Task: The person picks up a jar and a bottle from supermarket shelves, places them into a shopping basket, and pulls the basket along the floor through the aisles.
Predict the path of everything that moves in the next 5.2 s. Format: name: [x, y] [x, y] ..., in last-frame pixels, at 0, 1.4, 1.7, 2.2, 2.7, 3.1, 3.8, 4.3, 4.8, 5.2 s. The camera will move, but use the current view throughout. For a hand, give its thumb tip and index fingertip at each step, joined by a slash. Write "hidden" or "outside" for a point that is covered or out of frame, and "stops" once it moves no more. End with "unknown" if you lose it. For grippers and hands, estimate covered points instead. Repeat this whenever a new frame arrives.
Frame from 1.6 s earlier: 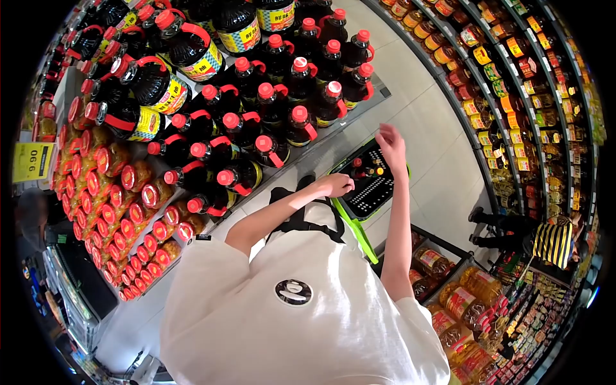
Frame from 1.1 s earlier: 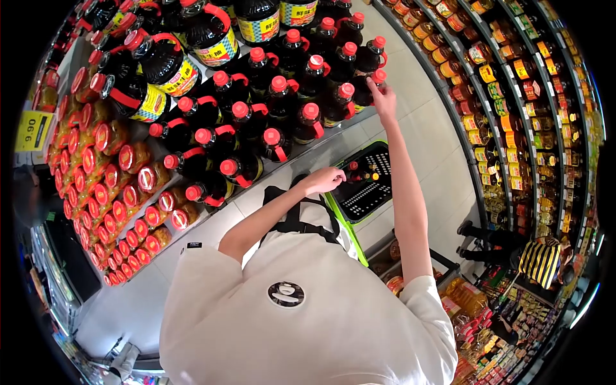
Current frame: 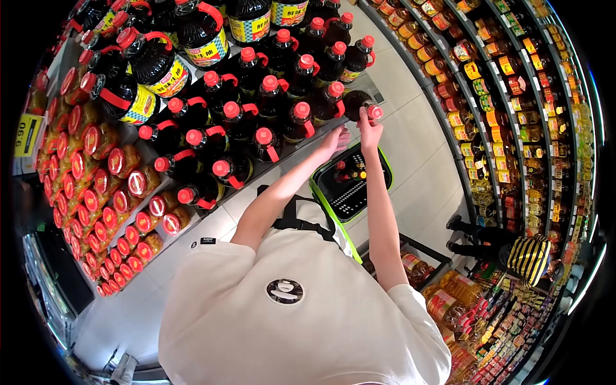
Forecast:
large dark soy sauce bottle with red cap: [359, 106] [385, 147] [392, 171] [389, 183] [383, 187] [383, 202] [377, 198] [359, 192] [356, 187] [350, 189]
left hand: [341, 127]/[347, 132] [351, 136]/[360, 144] [362, 150]/[384, 168] [340, 174]/[368, 189] [343, 178]/[364, 192] [361, 189]/[373, 201] [364, 189]/[367, 193] [352, 164]/[353, 153] [347, 163]/[353, 153] [346, 164]/[352, 154]
right hand: [362, 111]/[360, 122] [410, 137]/[412, 157] [431, 170]/[429, 193] [448, 174]/[437, 183] [421, 191]/[417, 205] [397, 215]/[392, 216] [379, 203]/[378, 204] [355, 194]/[352, 194] [352, 189]/[350, 191] [344, 195]/[345, 196]

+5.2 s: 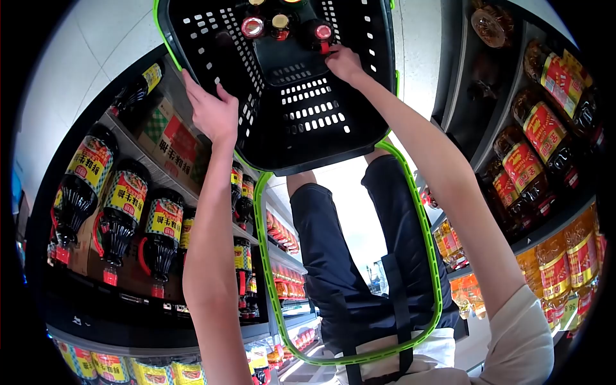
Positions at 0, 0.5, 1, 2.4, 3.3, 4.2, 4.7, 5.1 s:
black wheeled shopping basket with green handle: [284, 67] [284, 67] [287, 66] [286, 60] [286, 60] [284, 51] [279, 87] [301, 322]
left hand: [220, 86]/[185, 72] [220, 88]/[184, 73] [221, 87]/[185, 72] [221, 85]/[185, 72] [222, 87]/[186, 74] [225, 108]/[188, 93] [291, 268]/[292, 259] [293, 362]/[277, 341]
right hand: [327, 61]/[329, 53] [361, 43]/[366, 19] [373, 47]/[387, 40] [374, 45]/[389, 43] unknown

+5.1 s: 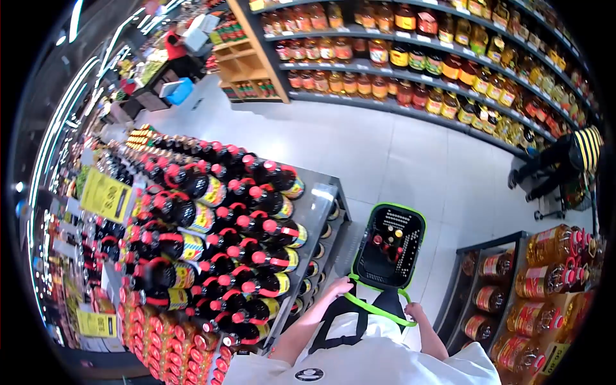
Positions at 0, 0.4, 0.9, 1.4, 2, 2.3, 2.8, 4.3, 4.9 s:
black wheeled shopping basket with green handle: [390, 246] [383, 259] [385, 279] [399, 289] [400, 288] [397, 279] [385, 264] [416, 209] [449, 176]
left hand: [353, 287]/[350, 283] [353, 300]/[350, 294] [358, 325]/[353, 320] [357, 344]/[341, 336] [347, 338]/[341, 331] [341, 320]/[337, 312] [342, 287]/[340, 278] [403, 204]/[400, 195] [436, 165]/[437, 159]
right hand: [405, 310]/[405, 310] [404, 312]/[403, 313] [394, 332]/[397, 336] [382, 362]/[392, 358] [374, 361]/[385, 359] [366, 350]/[377, 351] [362, 327]/[372, 328] [409, 245]/[410, 252] [429, 207]/[428, 213]

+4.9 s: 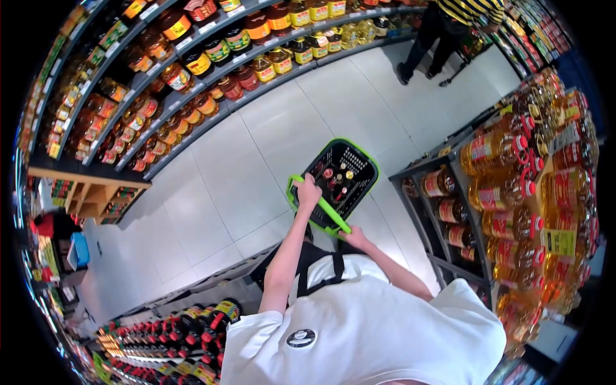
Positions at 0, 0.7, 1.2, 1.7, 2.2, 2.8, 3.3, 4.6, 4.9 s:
black wheeled shopping basket with green handle: [335, 185] [360, 142] [382, 131] [406, 121] [425, 108] [448, 97] [464, 99] [468, 97] [470, 91]
left hand: [314, 189]/[311, 182] [299, 168]/[297, 160] [312, 149]/[307, 144] [331, 131]/[325, 131] [355, 116]/[347, 120] [386, 94]/[379, 97] [412, 86]/[404, 87] [420, 98]/[411, 96] [421, 92]/[415, 94]
right hand: [340, 233]/[343, 234] [328, 215]/[329, 214] [339, 198]/[340, 195] [353, 182]/[355, 181] [381, 163]/[382, 164] [415, 137]/[414, 138] [433, 129]/[432, 130] [447, 135]/[445, 135] [457, 127]/[456, 129]

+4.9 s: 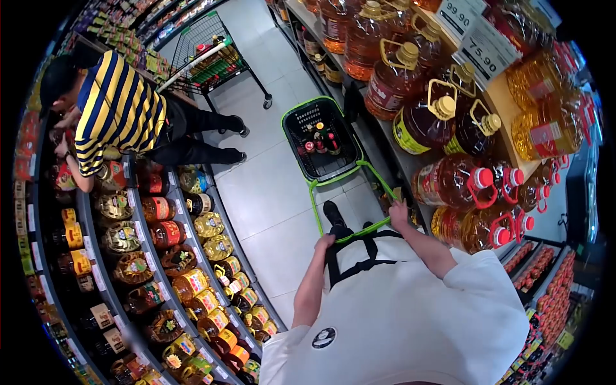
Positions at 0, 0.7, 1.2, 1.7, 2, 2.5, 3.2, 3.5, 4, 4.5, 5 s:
black wheeled shopping basket with green handle: [321, 140] [309, 116] [307, 90] [301, 77] [293, 72] [287, 68] [279, 57] [276, 51] [278, 42] [274, 36] [260, 28]
left hand: [333, 237]/[329, 237] [322, 210]/[319, 210] [313, 180]/[309, 183] [300, 165]/[295, 169] [293, 153]/[291, 159] [286, 134]/[287, 137] [282, 117]/[281, 122] [278, 108]/[278, 114] [272, 98]/[274, 100] [260, 82]/[263, 83] [253, 64]/[252, 61]
right hand: [393, 212]/[393, 210] [380, 193]/[378, 190] [368, 155]/[366, 153] [351, 135]/[350, 134] [345, 128]/[341, 126] [339, 113]/[337, 112] [330, 93]/[330, 92] [325, 83]/[325, 83] [319, 70]/[319, 71] [310, 67]/[310, 67] [299, 47]/[299, 49]

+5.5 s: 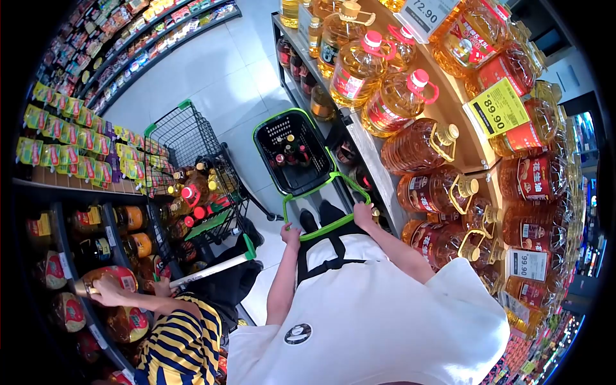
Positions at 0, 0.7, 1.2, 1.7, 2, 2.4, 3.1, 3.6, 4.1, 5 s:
black wheeled shopping basket with green handle: [294, 153] [287, 115] [276, 89] [254, 71] [245, 65] [237, 57] [236, 41] [230, 34] [215, 30] [214, 22]
left hand: [296, 229]/[291, 223] [285, 203]/[282, 195] [273, 169]/[269, 165] [257, 142]/[255, 140] [246, 132]/[246, 129] [229, 118]/[230, 115] [213, 88]/[214, 86] [203, 74]/[205, 72] [187, 61]/[187, 61] [191, 44]/[192, 44]
right hand: [359, 212]/[357, 212] [346, 171]/[344, 171] [329, 143]/[329, 143] [312, 129]/[313, 128] [296, 114]/[299, 111] [276, 103]/[280, 101] [268, 78]/[270, 80] [253, 71]/[254, 73] [223, 71]/[227, 72] [200, 52]/[205, 55]

